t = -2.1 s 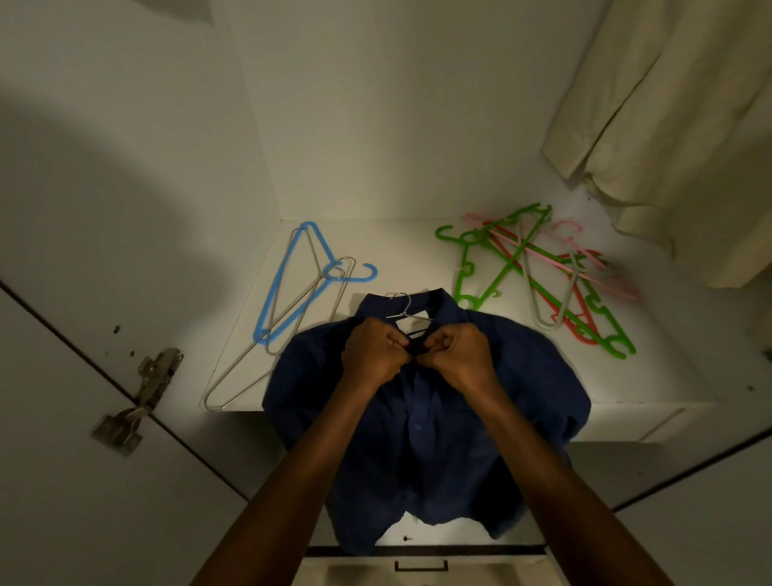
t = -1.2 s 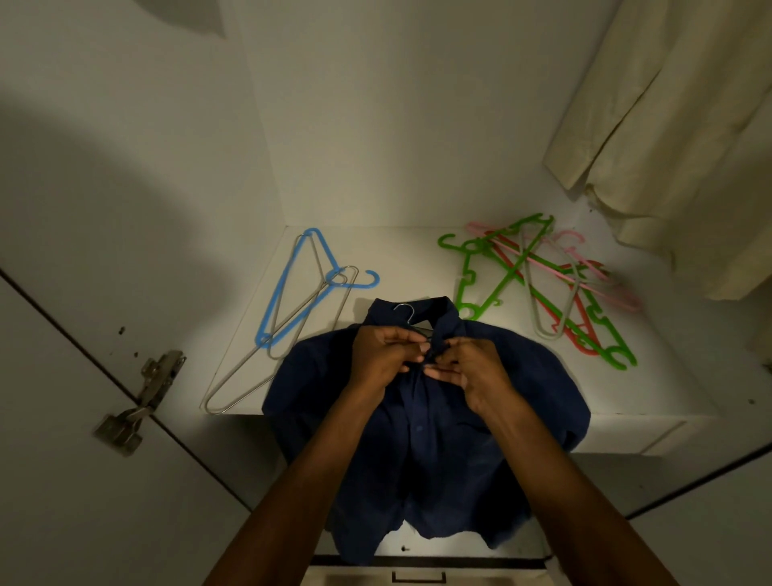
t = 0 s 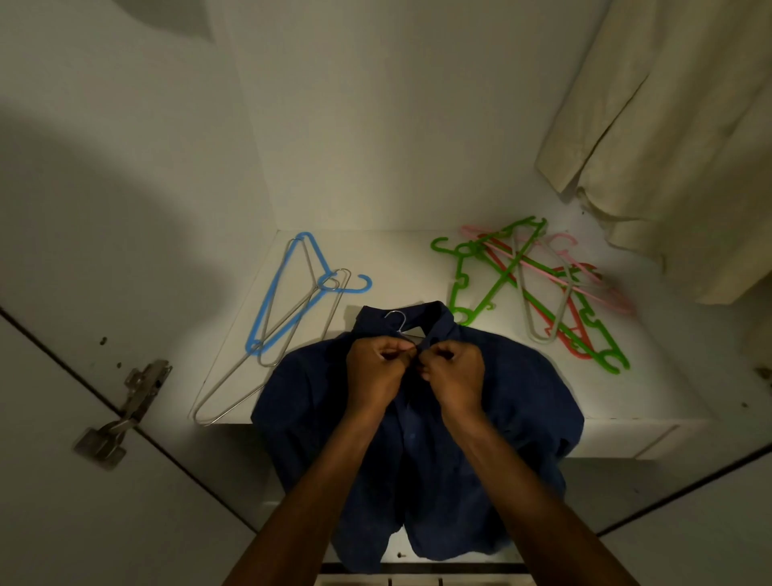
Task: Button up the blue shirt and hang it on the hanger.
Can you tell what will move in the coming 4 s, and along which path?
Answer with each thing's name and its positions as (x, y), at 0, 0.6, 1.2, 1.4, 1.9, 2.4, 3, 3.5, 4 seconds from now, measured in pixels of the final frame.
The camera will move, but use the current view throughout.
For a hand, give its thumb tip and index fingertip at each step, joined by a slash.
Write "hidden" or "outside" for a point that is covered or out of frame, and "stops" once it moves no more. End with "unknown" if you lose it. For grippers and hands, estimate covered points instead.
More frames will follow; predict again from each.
dark blue button-up shirt: (415, 433) (414, 429) (412, 427) (413, 428) (413, 427) (415, 427) (415, 428) (416, 427) (427, 421)
silver wire hanger: (401, 330) (401, 330) (401, 330) (401, 330) (401, 330) (401, 330) (400, 314) (421, 297) (471, 264)
left hand: (412, 354)/(413, 347) (401, 352)/(405, 346) (401, 352)/(400, 349) (398, 353)/(398, 350) (395, 354)/(397, 348) (403, 362)/(402, 351) (376, 323)/(361, 310) (392, 323)/(388, 301) (359, 293)/(351, 280)
right hand: (421, 357)/(418, 360) (423, 359)/(415, 354) (405, 359)/(408, 355) (405, 357)/(408, 355) (410, 351)/(405, 356) (425, 321)/(423, 322) (408, 323)/(406, 321) (431, 305)/(425, 305) (477, 271)/(473, 274)

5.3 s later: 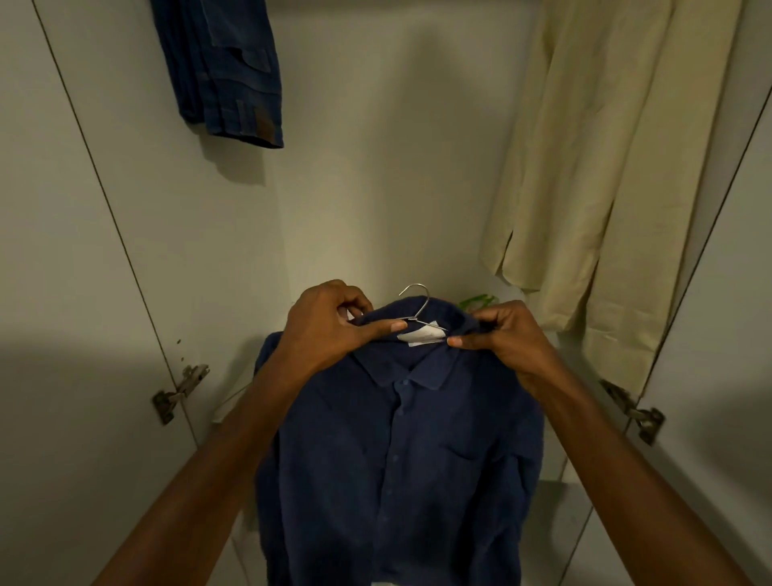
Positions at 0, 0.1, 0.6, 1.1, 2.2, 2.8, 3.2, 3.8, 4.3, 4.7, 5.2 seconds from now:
dark blue button-up shirt: (398, 459) (406, 460) (362, 422) (357, 341) (506, 108) (575, 25) (608, 5) (575, 42) (560, 92) (558, 120) (564, 121)
silver wire hanger: (416, 318) (423, 319) (403, 289) (405, 206) outside outside outside outside outside outside hidden
left hand: (397, 326)/(369, 323) (376, 340)/(346, 338) (304, 292)/(288, 310) (310, 220)/(310, 245) (438, 4)/(428, 29) outside outside outside outside (528, 57)/(501, 53) (440, 157)/(421, 130)
right hand: (450, 346)/(457, 335) (456, 344)/(467, 337) (451, 320)/(469, 334) (496, 255)/(496, 245) outside outside outside outside outside (616, 3)/outside (559, 137)/(582, 72)

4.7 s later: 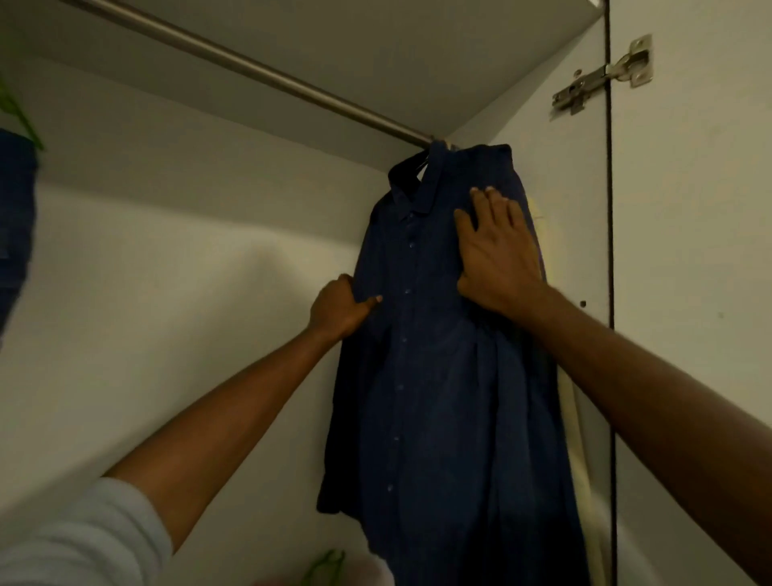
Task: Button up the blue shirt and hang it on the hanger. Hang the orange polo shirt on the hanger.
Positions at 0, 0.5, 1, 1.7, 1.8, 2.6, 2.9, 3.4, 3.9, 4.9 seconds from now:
dark blue button-up shirt: (440, 375) (462, 389) (465, 452) stops
left hand: (383, 298)/(353, 288) (300, 406)/(270, 367) unknown
right hand: (462, 278)/(468, 217) (440, 389)/(448, 328) outside unknown

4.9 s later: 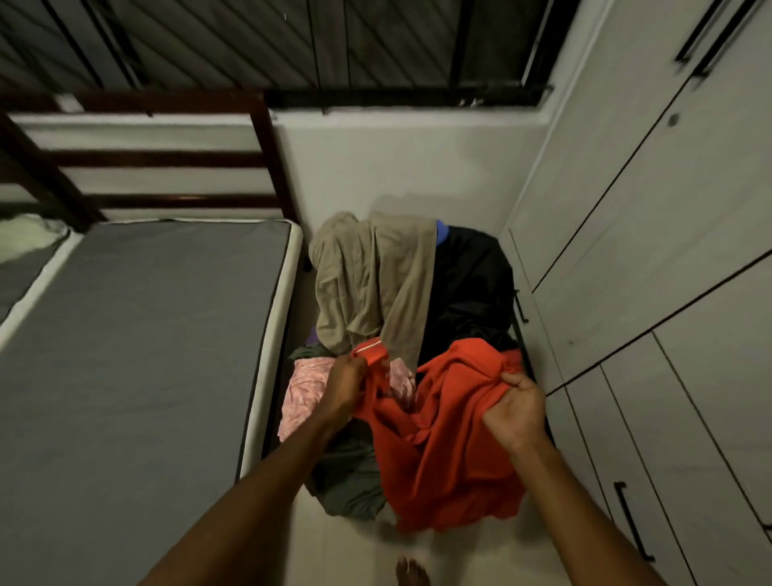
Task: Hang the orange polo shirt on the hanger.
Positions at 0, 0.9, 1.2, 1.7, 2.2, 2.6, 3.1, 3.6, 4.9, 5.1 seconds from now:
orange polo shirt: (444, 435) (475, 534) outside outside hidden hidden hidden hidden hidden hidden
left hand: (370, 361)/(384, 365) (484, 410)/(497, 402) (621, 428)/(588, 450) unknown
right hand: (495, 367)/(486, 347) (669, 458)/(692, 484) outside unknown

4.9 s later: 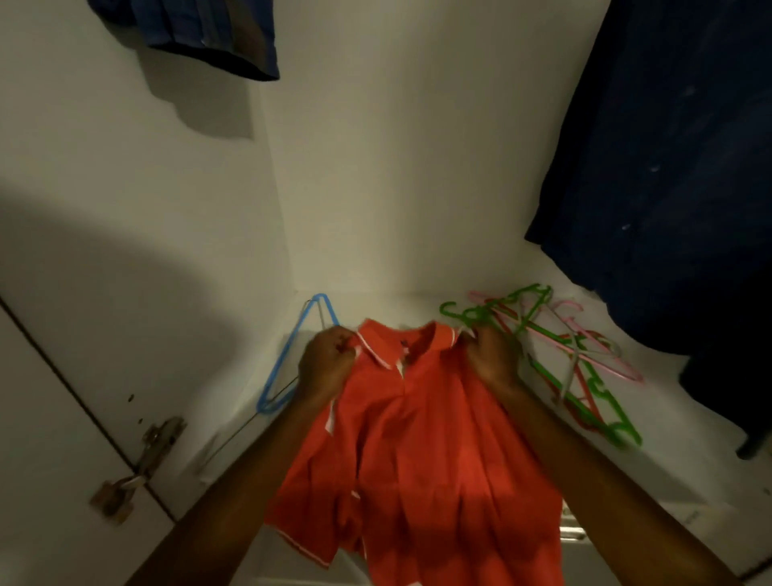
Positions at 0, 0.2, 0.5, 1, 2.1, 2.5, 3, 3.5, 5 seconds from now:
orange polo shirt: (428, 465) (425, 477) (420, 479) (421, 475) (431, 451) (426, 451) (418, 458) (416, 448) (408, 428)
green plastic hanger: (504, 313) (504, 313) (504, 313) (504, 313) (494, 298) (487, 248) (400, 244) (385, 263) (413, 309)
left hand: (352, 352)/(356, 347) (348, 364)/(351, 348) (391, 360)/(376, 349) (378, 378)/(361, 365) (367, 368)/(367, 361) (369, 374)/(360, 346) (364, 368)/(359, 343) (356, 351)/(364, 342) (336, 304)/(335, 308)
right hand: (464, 337)/(464, 340) (461, 371)/(464, 352) (428, 381)/(429, 366) (460, 363)/(449, 352) (467, 297)/(468, 288) (473, 258)/(470, 238) (424, 267)/(424, 243) (407, 294)/(397, 273) (458, 308)/(431, 296)

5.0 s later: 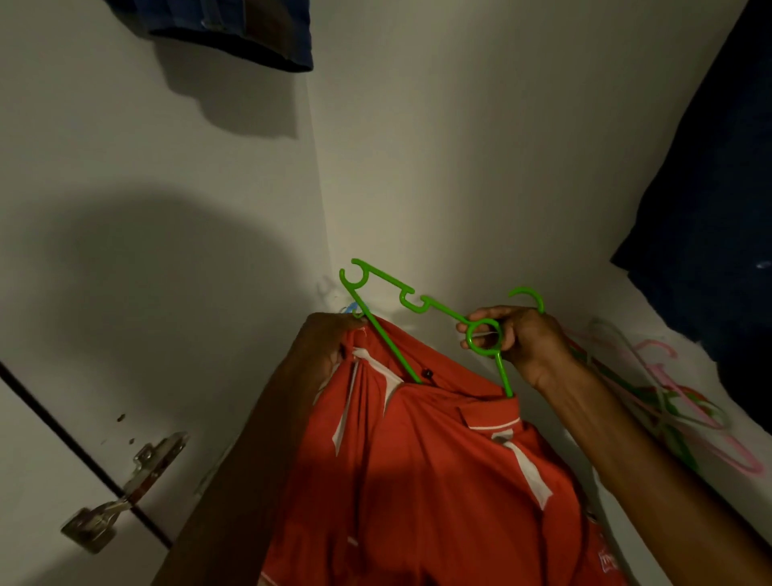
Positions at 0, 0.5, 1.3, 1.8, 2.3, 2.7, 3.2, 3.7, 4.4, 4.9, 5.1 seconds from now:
orange polo shirt: (428, 483) (423, 491) (419, 483) (449, 493) (449, 511) (432, 519) (433, 530) (427, 528) stops
green plastic hanger: (449, 344) (461, 376) (457, 384) (448, 357) (435, 395) (436, 369) (423, 386) stops
left hand: (363, 325)/(362, 328) (357, 335)/(358, 342) (344, 338)/(352, 336) (387, 328)/(376, 332) (442, 458)/(417, 448) (452, 484)/(431, 459) (415, 446)/(417, 438) (413, 444)/(413, 441) (410, 441)/(415, 434) (401, 432)/(406, 427) (401, 430)/(407, 430)
right hand: (505, 351)/(472, 331) (519, 378)/(486, 361) (508, 386)/(476, 381) (460, 330)/(447, 335) (449, 371)/(451, 370) (445, 341)/(447, 334) (433, 412)/(440, 425) (435, 447)/(431, 446) (427, 443)/(428, 446) (446, 438)/(437, 437) (436, 439)/(433, 428)

